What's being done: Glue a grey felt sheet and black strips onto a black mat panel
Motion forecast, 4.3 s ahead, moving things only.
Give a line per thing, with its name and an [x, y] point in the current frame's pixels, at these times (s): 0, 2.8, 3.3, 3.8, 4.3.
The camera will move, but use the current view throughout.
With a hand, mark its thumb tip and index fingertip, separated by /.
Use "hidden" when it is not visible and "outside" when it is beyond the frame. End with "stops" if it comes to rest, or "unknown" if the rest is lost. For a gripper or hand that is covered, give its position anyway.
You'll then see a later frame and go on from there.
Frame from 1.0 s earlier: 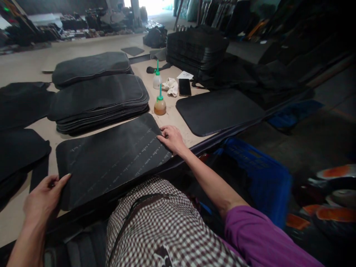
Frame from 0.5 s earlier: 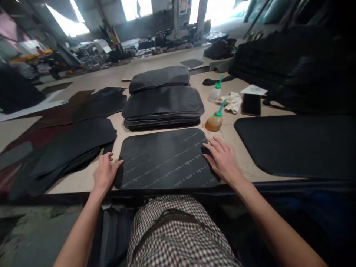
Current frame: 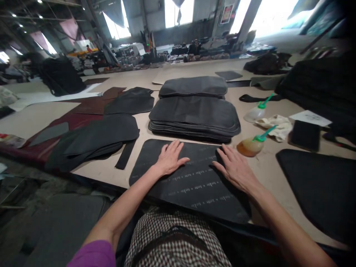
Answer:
dark grey mat panel with printed lettering: [192, 177] [195, 178] [200, 148] [194, 108] [197, 114]
left hand: [189, 159]/[183, 144] [141, 160]/[138, 164] [131, 124]/[133, 128] [156, 96]/[152, 97] [128, 142]/[126, 134]

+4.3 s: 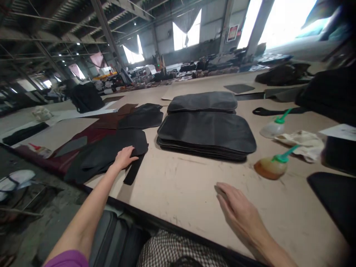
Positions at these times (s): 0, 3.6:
left hand: [137, 157]/[135, 149] [145, 198]/[138, 189]
right hand: [221, 198]/[218, 188] [244, 191]/[253, 177]

